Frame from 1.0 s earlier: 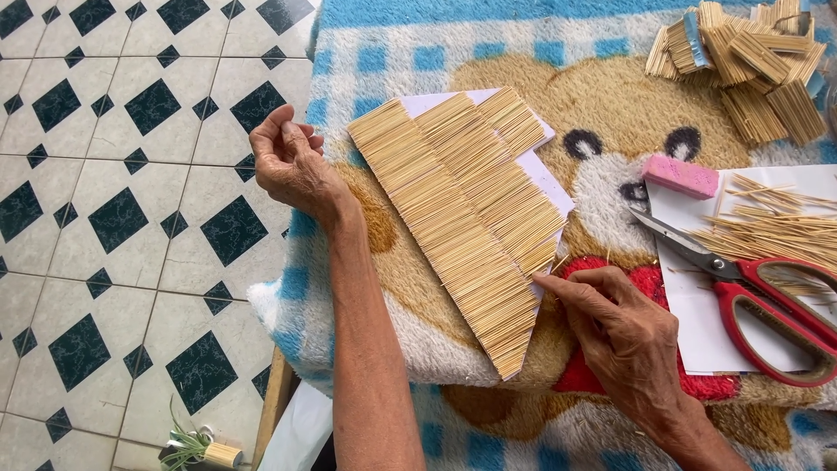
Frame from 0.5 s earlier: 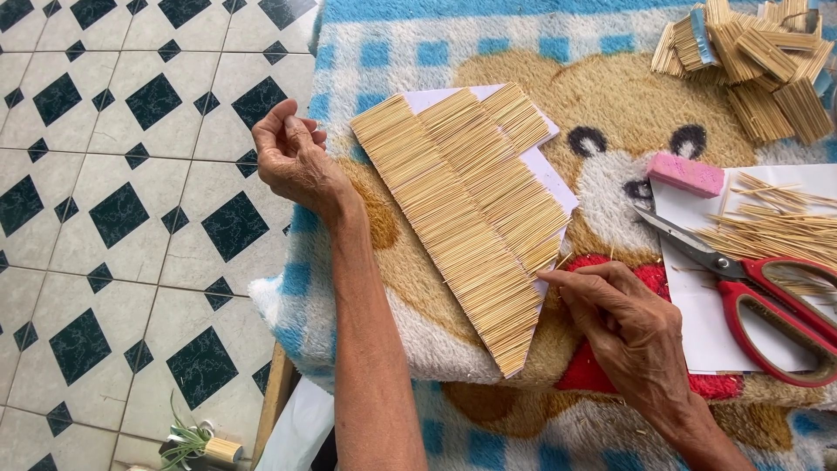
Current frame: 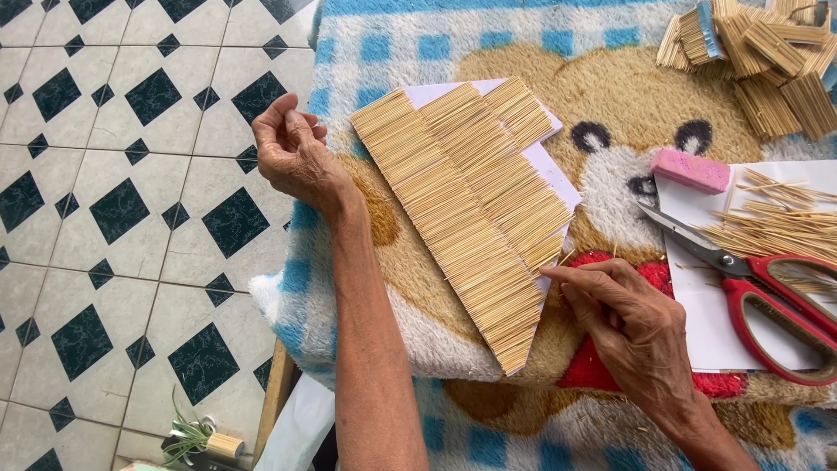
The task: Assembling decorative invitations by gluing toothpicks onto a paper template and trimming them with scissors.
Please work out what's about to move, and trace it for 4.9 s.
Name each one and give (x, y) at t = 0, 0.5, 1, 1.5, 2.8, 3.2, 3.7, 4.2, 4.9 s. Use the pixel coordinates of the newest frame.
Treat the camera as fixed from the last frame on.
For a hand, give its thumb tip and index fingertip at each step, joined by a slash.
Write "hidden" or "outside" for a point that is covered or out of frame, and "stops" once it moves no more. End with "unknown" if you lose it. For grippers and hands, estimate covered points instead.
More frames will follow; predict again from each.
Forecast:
left hand: (290, 118)/(294, 100) (291, 118)/(297, 100) (293, 117)/(298, 100) (294, 117)/(298, 99) (299, 114)/(303, 98) (301, 114)/(307, 96) stops

